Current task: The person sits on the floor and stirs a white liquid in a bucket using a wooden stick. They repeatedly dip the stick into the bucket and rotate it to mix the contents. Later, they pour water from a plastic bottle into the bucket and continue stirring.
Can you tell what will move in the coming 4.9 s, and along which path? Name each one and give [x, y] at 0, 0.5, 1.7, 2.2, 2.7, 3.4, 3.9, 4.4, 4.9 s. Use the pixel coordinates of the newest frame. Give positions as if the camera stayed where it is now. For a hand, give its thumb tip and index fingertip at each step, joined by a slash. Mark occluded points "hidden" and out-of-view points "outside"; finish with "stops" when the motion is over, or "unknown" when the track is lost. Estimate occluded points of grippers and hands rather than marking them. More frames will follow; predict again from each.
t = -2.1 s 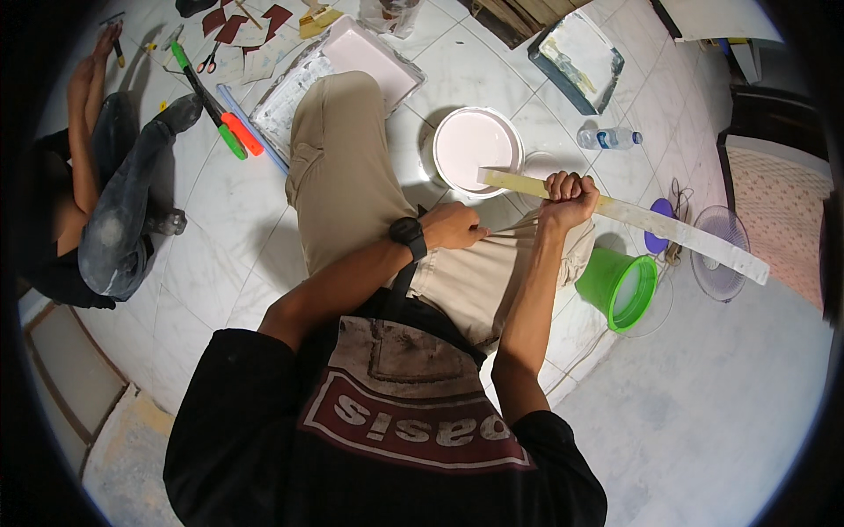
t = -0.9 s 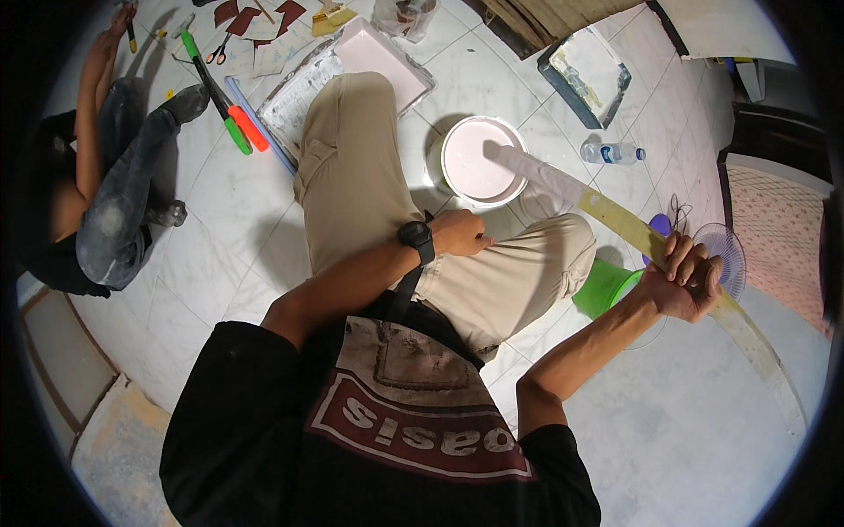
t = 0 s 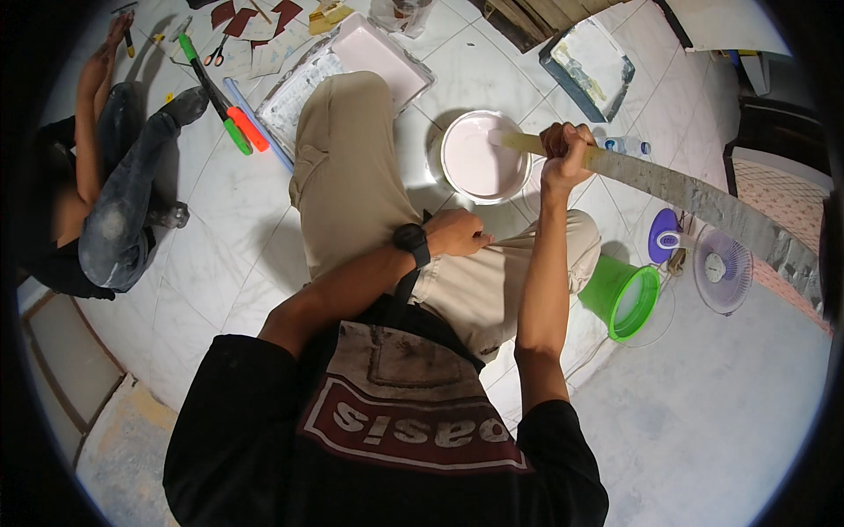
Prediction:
long paint-stained wooden stick: [600, 161] [571, 111] [552, 119] [579, 125] [626, 79] [583, 163] [628, 121] [549, 56] [607, 99]
left hand: [492, 239]/[467, 239] [635, 191]/[622, 92] [632, 78]/[617, 100] [661, 126]/[641, 134] [678, 125]/[660, 126] [660, 192]/[644, 166] [660, 163]/[641, 164] [611, 83]/[587, 100] [657, 136]/[634, 141]
right hand: [568, 129]/[574, 155] [501, 134]/[492, 139] [503, 103]/[497, 123] [525, 102]/[520, 111] [507, 94]/[511, 92] [522, 119]/[522, 125] [526, 132]/[526, 128] [495, 98]/[497, 99] [508, 102]/[501, 106]

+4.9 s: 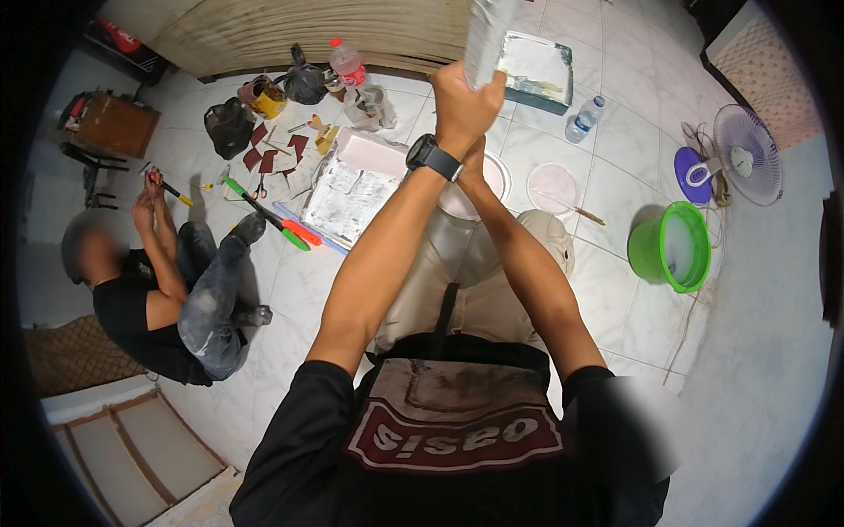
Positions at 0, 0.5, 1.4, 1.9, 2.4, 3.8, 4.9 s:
long paint-stained wooden stick: [477, 82] [465, 123] [485, 90] [383, 177] [419, 126] [531, 164] [510, 134]
left hand: [495, 72]/[486, 89] [486, 69]/[478, 89] [494, 77]/[486, 94] [349, 134]/[352, 149] [444, 104]/[428, 125] [539, 159]/[528, 160] [508, 116]/[489, 117]
right hand: [439, 131]/[441, 138] [444, 139]/[445, 148] [445, 131]/[450, 134] [388, 188]/[389, 187] [433, 160]/[438, 161] [500, 174]/[503, 177] [491, 160]/[494, 162]

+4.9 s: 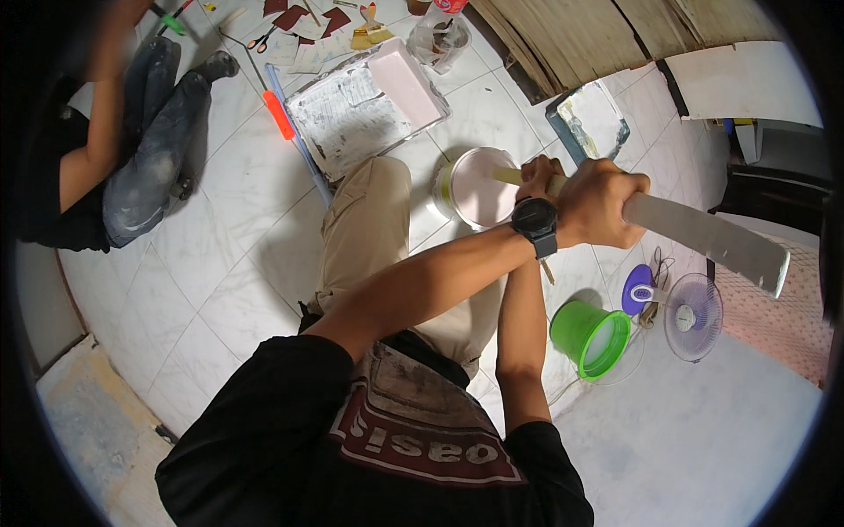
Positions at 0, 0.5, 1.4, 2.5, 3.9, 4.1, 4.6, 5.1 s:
long paint-stained wooden stick: [567, 188] [564, 207] [558, 184] [579, 232] [567, 213] [558, 193] [595, 139] [504, 132]
left hand: [582, 177]/[567, 164] [566, 198]/[551, 189] [608, 199]/[603, 185] [614, 243]/[607, 233] [608, 229]/[596, 219] [634, 216]/[621, 207] [622, 164]/[615, 167] [552, 100]/[529, 107]
right hand: [530, 191]/[529, 192] [519, 192]/[519, 192] [516, 190]/[515, 189] [534, 226]/[533, 223] [528, 213]/[527, 208] [519, 179]/[519, 175] [514, 156]/[515, 158] [474, 121]/[477, 126]

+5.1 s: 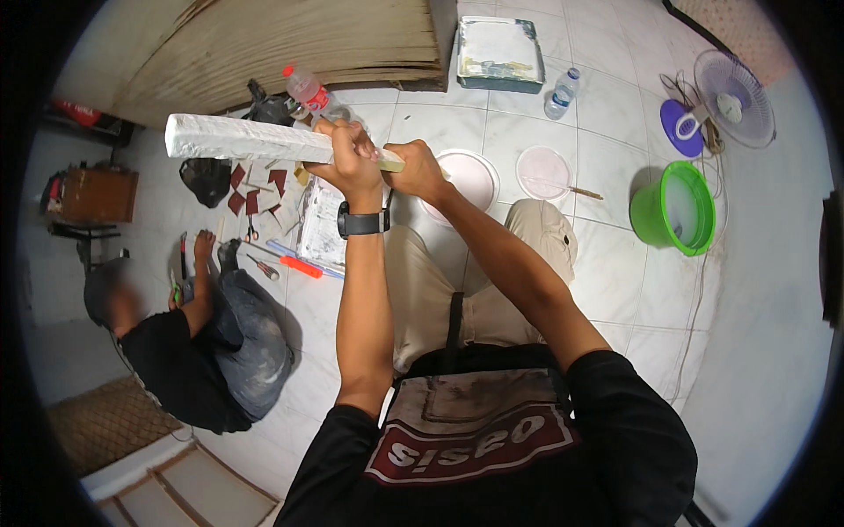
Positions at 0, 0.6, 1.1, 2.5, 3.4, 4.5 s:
long paint-stained wooden stick: [382, 158] [365, 176] [445, 132] [472, 105] [476, 135] [455, 139]
left hand: [348, 124]/[342, 146] [330, 151]/[324, 168] [475, 103]/[469, 121] [321, 351]/[326, 345] [372, 42]/[386, 54] [459, 64]/[457, 65]
right hand: [379, 165]/[387, 165] [370, 183]/[375, 179] [434, 161]/[438, 170] [448, 132]/[468, 137] [442, 159]/[459, 168] [437, 129]/[440, 133]

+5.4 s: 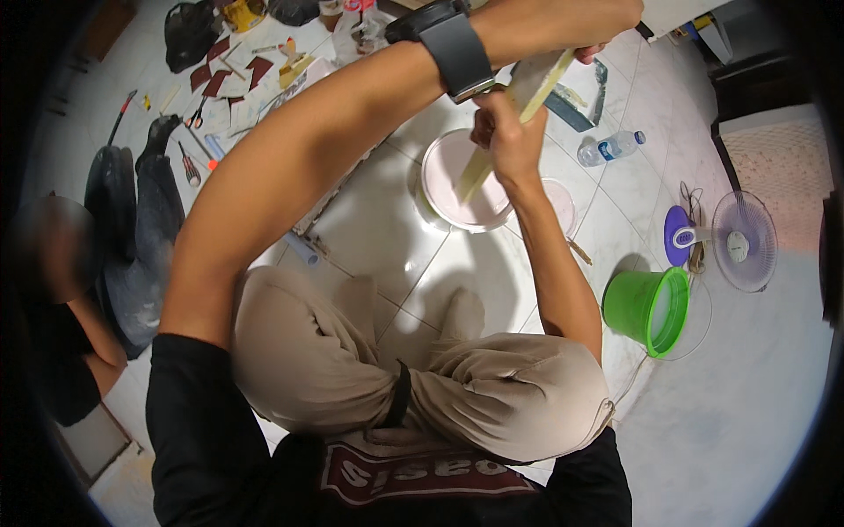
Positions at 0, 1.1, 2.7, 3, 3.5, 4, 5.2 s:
long paint-stained wooden stick: [534, 86] [563, 126] [523, 93] [551, 128] [531, 116] [533, 102] [545, 98]
left hand: outside/[618, 22] [684, 71]/[661, 90] [631, 10]/[619, 35] [683, 73]/[658, 94] [669, 47]/[647, 69] [633, 17]/[621, 47] [644, 14]/[626, 46]
right hand: [482, 96]/[479, 115] [504, 106]/[501, 123] [468, 97]/[471, 120] [504, 89]/[503, 107] [473, 85]/[476, 103] [477, 107]/[478, 127] [489, 108]/[489, 129]

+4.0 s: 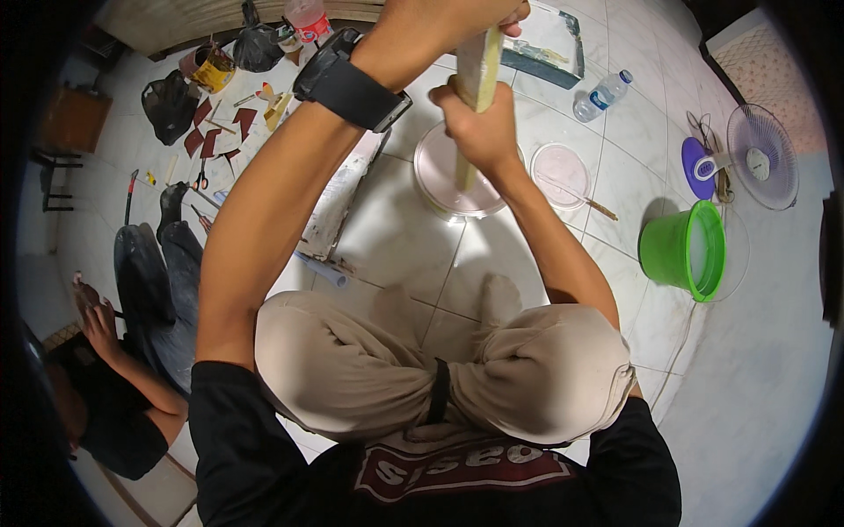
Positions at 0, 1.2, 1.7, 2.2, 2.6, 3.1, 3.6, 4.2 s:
long paint-stained wooden stick: [479, 72] [489, 65] [514, 83] outside [493, 86] [527, 107] outside outside
left hand: outside outside outside outside/[599, 2] outside outside/[618, 4] outside/[614, 2] outside
right hand: [436, 96]/[445, 115] [449, 93]/[457, 112] [470, 78]/[475, 90] [455, 78]/[463, 64] [450, 96]/[447, 108] [481, 90]/[488, 75] [445, 96]/[477, 59] [443, 83]/[482, 54]

